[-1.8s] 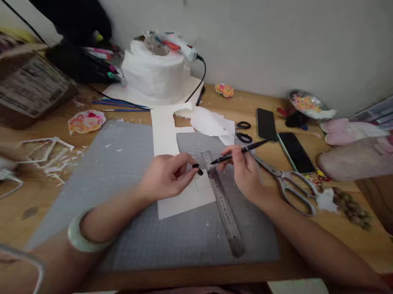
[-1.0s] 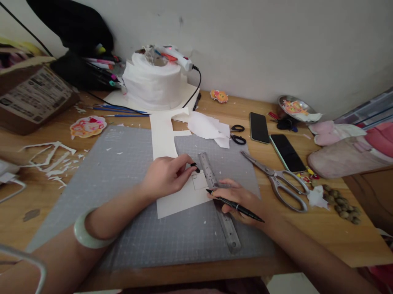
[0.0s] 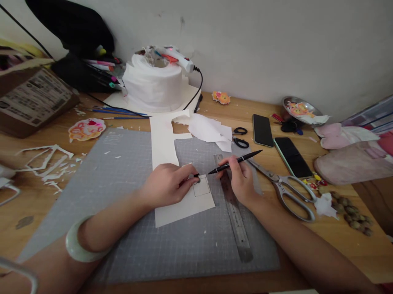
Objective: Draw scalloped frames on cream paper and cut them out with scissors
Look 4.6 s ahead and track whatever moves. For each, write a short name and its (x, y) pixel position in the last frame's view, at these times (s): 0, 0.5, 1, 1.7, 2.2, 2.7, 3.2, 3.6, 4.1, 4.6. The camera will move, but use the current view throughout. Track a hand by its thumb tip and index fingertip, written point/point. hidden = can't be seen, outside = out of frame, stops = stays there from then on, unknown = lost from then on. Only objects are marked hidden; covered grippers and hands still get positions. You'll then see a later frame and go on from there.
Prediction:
black double-ended pen: (235, 162) (221, 160) (203, 151) (188, 151) (183, 151) (187, 149) (190, 149) (191, 147) (210, 144) (219, 161)
right hand: (228, 156)/(218, 166) (214, 156)/(213, 164) (194, 152)/(201, 164) (182, 156)/(194, 161) (179, 159)/(193, 163) (182, 155)/(196, 160) (185, 154)/(198, 160) (186, 154)/(199, 159) (203, 141)/(208, 152) (212, 157)/(211, 168)

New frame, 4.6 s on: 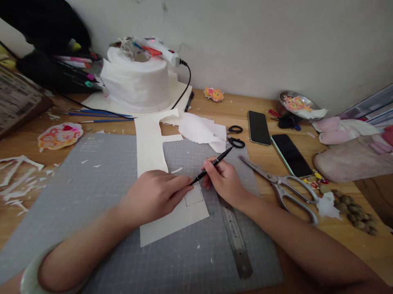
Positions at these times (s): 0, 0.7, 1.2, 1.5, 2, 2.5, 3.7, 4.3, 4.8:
black double-ended pen: (212, 166) (212, 166) (216, 172) (209, 186) (214, 176) (220, 166) (199, 152) (181, 153) (187, 153)
black pen cap: (190, 185) (191, 183) (187, 180) (184, 175) (185, 174) (190, 182) (194, 182) stops
left hand: (192, 187)/(187, 187) (192, 186)/(187, 187) (185, 178)/(180, 180) (179, 174)/(177, 176) (181, 175)/(179, 175) (188, 182)/(187, 184) (194, 183)/(193, 184) stops
right hand: (204, 162)/(204, 173) (202, 165)/(207, 178) (203, 171)/(196, 171) (196, 185)/(191, 184) (201, 174)/(198, 175) (208, 166)/(201, 164) (188, 151)/(192, 166) (171, 160)/(187, 169) (176, 158)/(189, 167)

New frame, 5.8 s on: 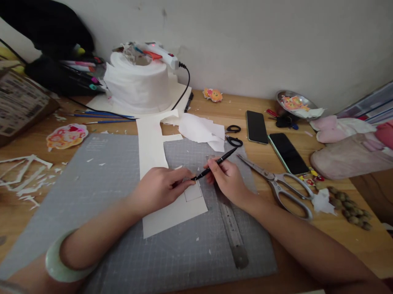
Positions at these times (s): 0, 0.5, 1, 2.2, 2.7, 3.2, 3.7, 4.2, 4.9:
black double-ended pen: (216, 163) (215, 163) (218, 161) (207, 154) (186, 151) (183, 151) (186, 151) (201, 144) (219, 165)
right hand: (209, 160)/(206, 170) (206, 162)/(208, 175) (213, 154)/(209, 165) (197, 151)/(199, 164) (176, 156)/(194, 162) (173, 159)/(192, 162) (177, 157)/(193, 163) (192, 141)/(196, 154) (211, 163)/(210, 174)

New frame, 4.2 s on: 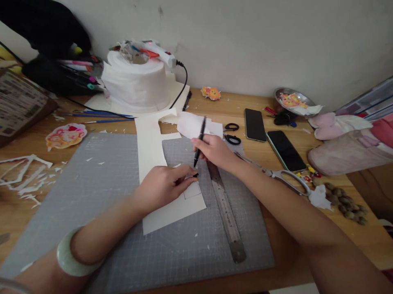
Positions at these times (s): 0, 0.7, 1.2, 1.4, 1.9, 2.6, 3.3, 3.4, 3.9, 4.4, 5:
black double-ended pen: (200, 142) (217, 163) (218, 164) (219, 164) (219, 168) (218, 174) (211, 196) (221, 191) (216, 171) (210, 176) (210, 175)
black pen cap: (195, 176) (195, 175) (195, 175) (195, 175) (195, 175) (195, 175) (195, 175) (195, 175) (180, 161) (183, 163) (183, 164)
left hand: (194, 178)/(194, 177) (194, 178)/(192, 177) (194, 178)/(192, 177) (194, 178)/(192, 178) (194, 177)/(193, 178) (194, 177)/(192, 177) (194, 177)/(193, 177) (193, 178)/(193, 177) (177, 159)/(174, 159) (181, 160)/(179, 160) (181, 162)/(181, 160)
right hand: (190, 139)/(195, 152) (209, 160)/(208, 172) (210, 161)/(209, 172) (209, 162)/(210, 175) (208, 168)/(207, 178) (206, 176)/(204, 184) (200, 194)/(197, 194) (205, 190)/(201, 192) (205, 171)/(200, 173) (197, 179)/(192, 179) (197, 178)/(192, 179)

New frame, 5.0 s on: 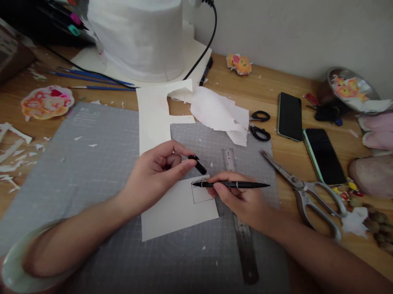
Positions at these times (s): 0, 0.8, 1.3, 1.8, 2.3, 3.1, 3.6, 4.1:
black double-ended pen: (231, 185) (231, 184) (234, 182) (238, 184) (233, 187) (242, 177) stops
black pen cap: (198, 165) (198, 167) (198, 167) (198, 167) (198, 167) (194, 187) (195, 188) hidden
left hand: (195, 162)/(194, 159) (195, 163)/(195, 162) (196, 163)/(195, 162) (196, 164)/(194, 161) (196, 164)/(195, 161) (194, 191)/(195, 191) (194, 191)/(195, 193) unknown
right hand: (213, 186)/(206, 184) (213, 185)/(206, 187) (218, 183)/(212, 187) (220, 184)/(213, 187) (216, 190)/(210, 189) (226, 176)/(223, 179) stops

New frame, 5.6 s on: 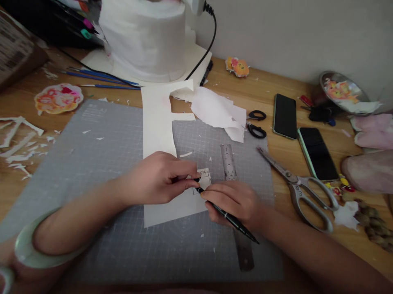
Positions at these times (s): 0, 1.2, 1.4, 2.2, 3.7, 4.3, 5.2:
black double-ended pen: (228, 216) (235, 186) (238, 189) (207, 231) (169, 147) (169, 147) (251, 159)
left hand: (195, 181)/(193, 186) (196, 182)/(193, 186) (196, 182)/(193, 185) (196, 183)/(189, 185) (194, 182)/(188, 188) (195, 182)/(187, 189) (192, 176)/(190, 178)
right hand: (209, 204)/(199, 202) (217, 184)/(210, 185) (218, 186)/(211, 188) (193, 215)/(195, 207) (162, 160)/(184, 159) (163, 159)/(184, 159) (238, 143)/(240, 163)

